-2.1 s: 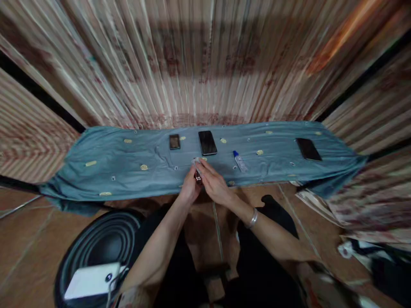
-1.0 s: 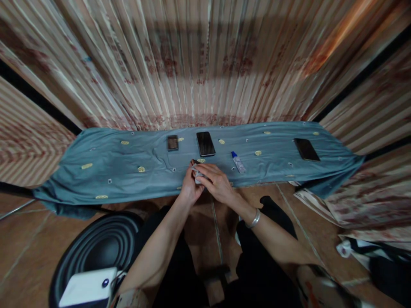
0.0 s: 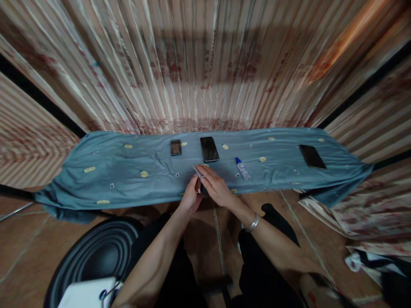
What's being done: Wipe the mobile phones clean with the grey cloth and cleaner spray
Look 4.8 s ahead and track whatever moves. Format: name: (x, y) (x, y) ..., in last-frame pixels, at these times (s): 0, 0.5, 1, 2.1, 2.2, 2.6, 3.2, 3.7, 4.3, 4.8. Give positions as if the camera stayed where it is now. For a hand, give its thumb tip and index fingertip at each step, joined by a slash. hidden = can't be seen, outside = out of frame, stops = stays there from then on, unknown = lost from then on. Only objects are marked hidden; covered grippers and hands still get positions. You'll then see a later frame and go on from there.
foldable flip phone with rose-gold edges: (199, 184) (201, 181) hidden hidden (202, 179) (205, 185) (197, 177) (198, 180) (194, 175) (203, 184)
small grey cloth: (198, 172) (204, 171) (199, 174) (195, 176) (196, 172) (203, 173) (206, 171) (199, 172) (194, 182) (202, 171)
right hand: (202, 179)/(195, 167) (207, 175)/(199, 167) (201, 184)/(196, 166) (194, 197)/(191, 178) (198, 191)/(194, 173) (208, 178)/(200, 167) (206, 179)/(204, 164) (199, 186)/(196, 166) (196, 195)/(188, 183) (205, 179)/(198, 165)

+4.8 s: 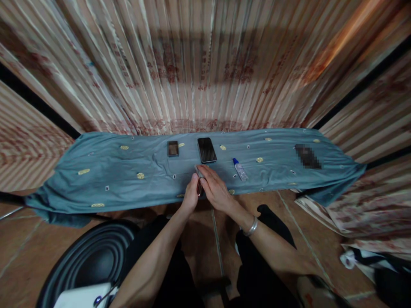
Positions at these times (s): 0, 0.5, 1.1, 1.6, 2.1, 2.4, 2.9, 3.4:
foldable flip phone with rose-gold edges: (200, 186) (199, 182) (208, 178) (212, 176) (211, 174) (207, 174) (206, 174) (203, 173)
small grey cloth: (200, 173) (208, 175) (214, 170) (218, 169) (218, 168) (215, 168) (212, 166) (212, 170)
left hand: (197, 173)/(201, 171) (193, 170)/(201, 172) (202, 169)/(208, 169) (207, 168)/(213, 168) (204, 166)/(213, 165) (200, 167)/(209, 166) (200, 166)/(206, 166) (195, 165)/(203, 165)
right hand: (202, 180)/(195, 167) (207, 173)/(200, 168) (212, 173)/(209, 163) (216, 173)/(214, 163) (221, 168)/(218, 162) (217, 170)/(214, 165) (216, 169)/(210, 165) (214, 172)/(209, 169)

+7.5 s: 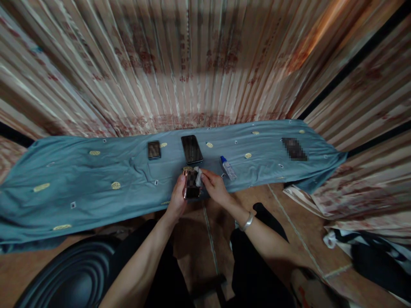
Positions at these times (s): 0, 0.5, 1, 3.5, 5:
left hand: (183, 173)/(191, 171) (178, 170)/(189, 170) (176, 171)/(185, 170) (194, 179)/(197, 181) (205, 190)/(191, 168)

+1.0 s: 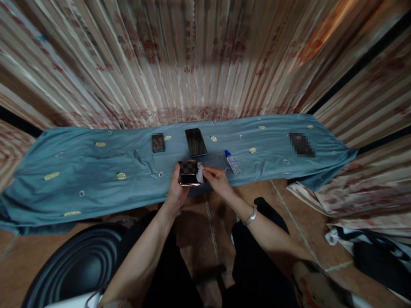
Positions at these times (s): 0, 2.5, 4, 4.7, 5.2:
foldable flip phone with rose-gold edges: (189, 173) (198, 183) (202, 177) (192, 179) (189, 171)
small grey cloth: (200, 172) (201, 176) (208, 171) (192, 171) (188, 182)
left hand: (180, 163)/(189, 163) (198, 172)/(201, 173) (209, 182)/(195, 160) (186, 167)/(195, 165) (178, 163)/(191, 165)
right hand: (200, 170)/(195, 169) (201, 172)/(194, 168) (207, 166)/(203, 166) (195, 174)/(186, 167) (195, 184)/(184, 181)

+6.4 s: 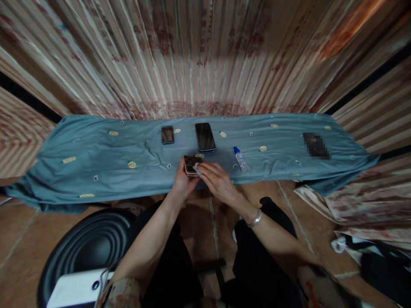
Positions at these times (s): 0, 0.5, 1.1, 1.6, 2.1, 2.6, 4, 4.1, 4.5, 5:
foldable flip phone with rose-gold edges: (192, 165) (191, 165) (191, 166) (192, 167) (206, 168) (218, 176) (211, 178) (210, 179) (217, 180) (209, 170)
small grey cloth: (197, 169) (190, 171) (197, 171) (200, 174) (220, 159) (224, 152) (201, 162) (206, 160) (217, 156) (217, 158)
right hand: (202, 175)/(194, 168) (198, 183)/(184, 176) (203, 174)/(195, 167) (203, 177)/(195, 167) (223, 156)/(217, 148) (227, 153)/(221, 145) (206, 172)/(195, 164) (210, 170)/(201, 161) (223, 163)/(216, 149) (220, 161)/(215, 154)

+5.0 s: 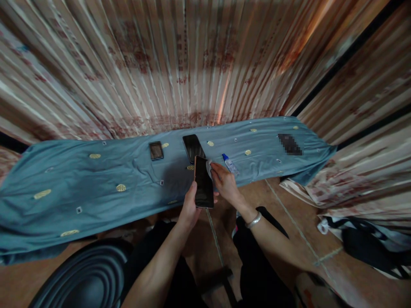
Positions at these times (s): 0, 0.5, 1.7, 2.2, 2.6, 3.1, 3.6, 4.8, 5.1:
foldable flip phone with rose-gold edges: (204, 182) (206, 184) (192, 172) (179, 171) (174, 169) (181, 169) (187, 170) (199, 178) (196, 176)
small grey cloth: (209, 169) (211, 166) (186, 177) (180, 181) (184, 180) (190, 177) (187, 177) (197, 157) (200, 158)
left hand: (196, 180)/(207, 180) (202, 181)/(210, 182) (177, 172)/(192, 175) (170, 172)/(189, 174) (167, 168)/(180, 167) (174, 169)/(183, 166) (174, 170)/(190, 170) (197, 176)/(203, 176) (193, 174)/(199, 174)
right hand: (213, 171)/(207, 165) (215, 169)/(208, 164) (193, 186)/(181, 179) (185, 192)/(176, 186) (190, 188)/(181, 181) (196, 181)/(187, 175) (193, 188)/(183, 180) (203, 166)/(196, 154) (203, 167)/(198, 155)

